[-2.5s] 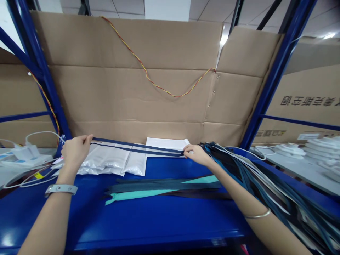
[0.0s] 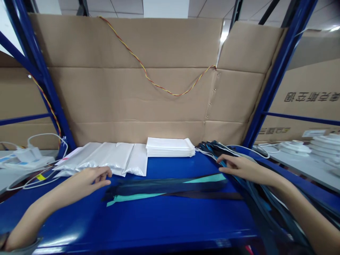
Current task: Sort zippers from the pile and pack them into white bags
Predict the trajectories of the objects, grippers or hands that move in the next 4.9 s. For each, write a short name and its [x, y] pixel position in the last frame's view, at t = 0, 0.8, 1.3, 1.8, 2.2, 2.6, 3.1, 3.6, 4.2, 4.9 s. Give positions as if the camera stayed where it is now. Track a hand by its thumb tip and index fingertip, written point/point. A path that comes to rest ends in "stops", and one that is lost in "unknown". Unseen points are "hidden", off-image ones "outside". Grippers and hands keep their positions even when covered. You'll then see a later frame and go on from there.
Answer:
bundle of dark and mint zippers: [167, 189] [157, 179] [174, 144] [178, 154] [172, 158] [177, 139] [168, 151] [164, 161] [169, 173] [156, 156]
right hand: [220, 172]/[216, 166] [178, 181]/[177, 183] [177, 143]/[178, 151] [174, 135]/[166, 136] [177, 172]/[182, 170] [185, 134]/[188, 144] [175, 131]/[172, 140] [159, 146]/[161, 151] [158, 174]/[157, 167] [159, 164]/[157, 155]

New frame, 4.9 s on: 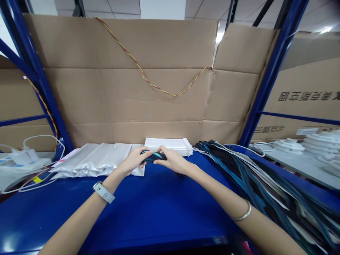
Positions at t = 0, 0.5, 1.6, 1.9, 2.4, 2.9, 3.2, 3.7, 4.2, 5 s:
bundle of dark and mint zippers: [154, 157] [180, 142] [185, 144] [171, 158] [171, 162] [175, 166] [176, 165] [174, 168] [174, 172] [171, 179]
white padded bag: [168, 143] [171, 141] [157, 142] [147, 156] [140, 170] [141, 189] [138, 189] [138, 178] [135, 178] [134, 186]
left hand: [155, 152]/[155, 157] [166, 137]/[169, 145] [156, 137]/[156, 141] [143, 150]/[144, 153] [142, 165]/[145, 166] [158, 184]/[156, 180] [154, 179]/[155, 183] [150, 170]/[153, 172] [145, 168]/[148, 170] [160, 187]/[159, 176]
right hand: [156, 164]/[155, 156] [181, 148]/[179, 144] [186, 146]/[184, 144] [175, 158]/[171, 154] [174, 166]/[168, 161] [181, 165]/[178, 161] [182, 164]/[179, 161] [178, 170]/[173, 168] [177, 173]/[172, 170] [171, 188]/[166, 177]

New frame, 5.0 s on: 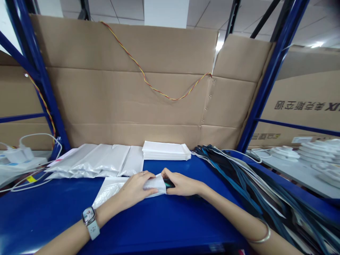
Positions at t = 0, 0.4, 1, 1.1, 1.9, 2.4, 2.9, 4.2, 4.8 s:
bundle of dark and mint zippers: [169, 183] [177, 184] [168, 184] [171, 183] [169, 180] hidden hidden hidden hidden
white padded bag: [132, 189] [131, 190] [130, 189] [131, 188] [135, 185] [136, 186] [135, 183] [155, 206] [154, 212]
left hand: [157, 191]/[158, 179] [157, 192]/[156, 181] [155, 197]/[155, 181] [155, 199]/[154, 177] [152, 195]/[151, 174] [148, 191]/[146, 182] [150, 181]/[147, 172] [157, 158]/[159, 156] [161, 162]/[163, 161]
right hand: [169, 191]/[164, 181] [184, 194]/[183, 186] [166, 188]/[163, 184] [168, 192]/[165, 182] [167, 188]/[162, 184] [168, 200]/[159, 195] [165, 193]/[159, 186] [155, 170]/[153, 154] [160, 174]/[157, 160]

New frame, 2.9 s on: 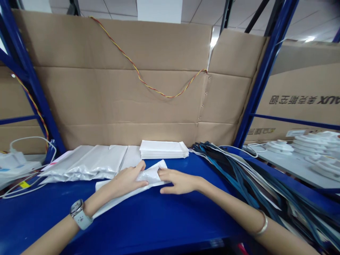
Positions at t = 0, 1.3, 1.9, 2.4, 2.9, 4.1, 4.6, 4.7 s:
white padded bag: [132, 184] [152, 207] [152, 213] [147, 209] [149, 208] [160, 205] [162, 211] [163, 211]
left hand: [147, 181]/[143, 172] [154, 158]/[155, 156] [158, 161]/[160, 160] [158, 164]/[157, 160] [157, 165]/[156, 160] [148, 159]/[151, 155] [153, 162]/[156, 157] [154, 163]/[157, 157]
right hand: [162, 192]/[156, 186] [151, 170]/[149, 154] [156, 174]/[153, 160] [155, 171]/[157, 156] [155, 169]/[155, 152] [162, 158]/[159, 157] [163, 163]/[159, 161] [164, 164]/[161, 162]

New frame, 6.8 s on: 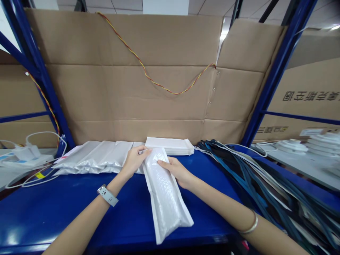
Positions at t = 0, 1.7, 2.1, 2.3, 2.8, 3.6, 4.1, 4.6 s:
white padded bag: [165, 193] [138, 151] stops
dark brown zipper: hidden hidden hidden hidden hidden [189, 136] [201, 166] [200, 170]
right hand: [159, 162]/[155, 163] [142, 165]/[131, 160] [161, 163]/[155, 159] [187, 144]/[183, 140] [213, 149]/[213, 149] [194, 137]/[191, 138] [167, 158]/[168, 155] [162, 166]/[161, 168]

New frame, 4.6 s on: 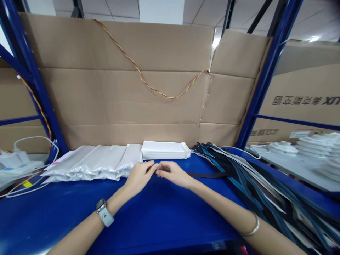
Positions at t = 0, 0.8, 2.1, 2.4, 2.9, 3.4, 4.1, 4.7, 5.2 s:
dark brown zipper: [195, 175] [134, 174] [170, 194] [177, 192] [178, 195] [179, 194] [175, 195] [175, 198] [175, 199]
dark teal zipper: hidden hidden [206, 186] [196, 190] [198, 192] [199, 190] [198, 193] [199, 197] [200, 198]
white zipper: hidden hidden hidden hidden [215, 148] [194, 174] [185, 178] [185, 178] [184, 180]
white zipper: hidden hidden hidden hidden hidden hidden [208, 170] [197, 174] [196, 176]
left hand: [157, 164]/[152, 174] [93, 137]/[100, 145] [151, 154]/[154, 155] [157, 152]/[152, 159] [158, 151]/[160, 156] [154, 151]/[154, 162] [148, 150]/[155, 158] [160, 156]/[157, 161] [158, 153]/[161, 159]
right hand: [158, 172]/[157, 173] [191, 159]/[189, 154] [165, 159]/[165, 165] [202, 151]/[202, 152] [199, 143]/[199, 144] [187, 150]/[187, 152] [178, 151]/[176, 152] [200, 156]/[202, 154] [181, 152]/[180, 153]

